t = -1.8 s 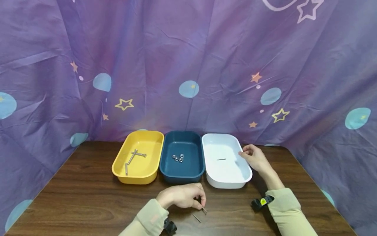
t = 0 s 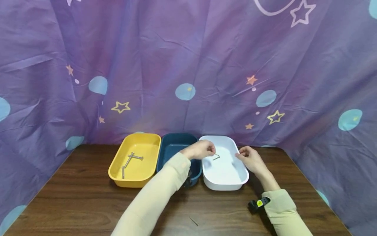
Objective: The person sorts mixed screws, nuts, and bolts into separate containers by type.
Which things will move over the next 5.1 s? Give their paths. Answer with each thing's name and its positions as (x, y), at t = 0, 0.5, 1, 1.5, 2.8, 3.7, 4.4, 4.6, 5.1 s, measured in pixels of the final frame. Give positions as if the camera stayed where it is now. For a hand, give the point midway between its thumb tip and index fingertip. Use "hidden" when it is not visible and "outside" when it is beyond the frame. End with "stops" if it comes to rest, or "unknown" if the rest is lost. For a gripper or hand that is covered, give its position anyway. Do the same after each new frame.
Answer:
small thin silver screw: (217, 155) (217, 156) (218, 160) (207, 167) (207, 167) (207, 167) (207, 167) (207, 167) hidden
small thin silver screw: (194, 222) (194, 222) (194, 222) (194, 222) (194, 222) hidden (198, 223) (200, 223) (209, 217)
left hand: (219, 153) (220, 153) (221, 157) (222, 153) (220, 195) (202, 221) (201, 223) (202, 221) (210, 215)

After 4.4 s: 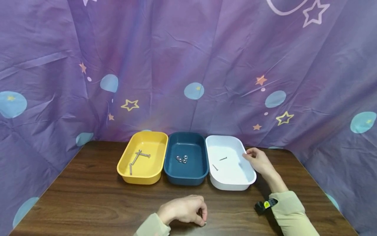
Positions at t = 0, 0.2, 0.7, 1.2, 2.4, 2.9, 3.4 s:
small thin silver screw: (204, 222) (206, 221) (216, 216) (222, 190) (233, 152) (236, 155) (236, 156)
left hand: (207, 221) (209, 220) (217, 215) (223, 189) (235, 151) (239, 153) (238, 154)

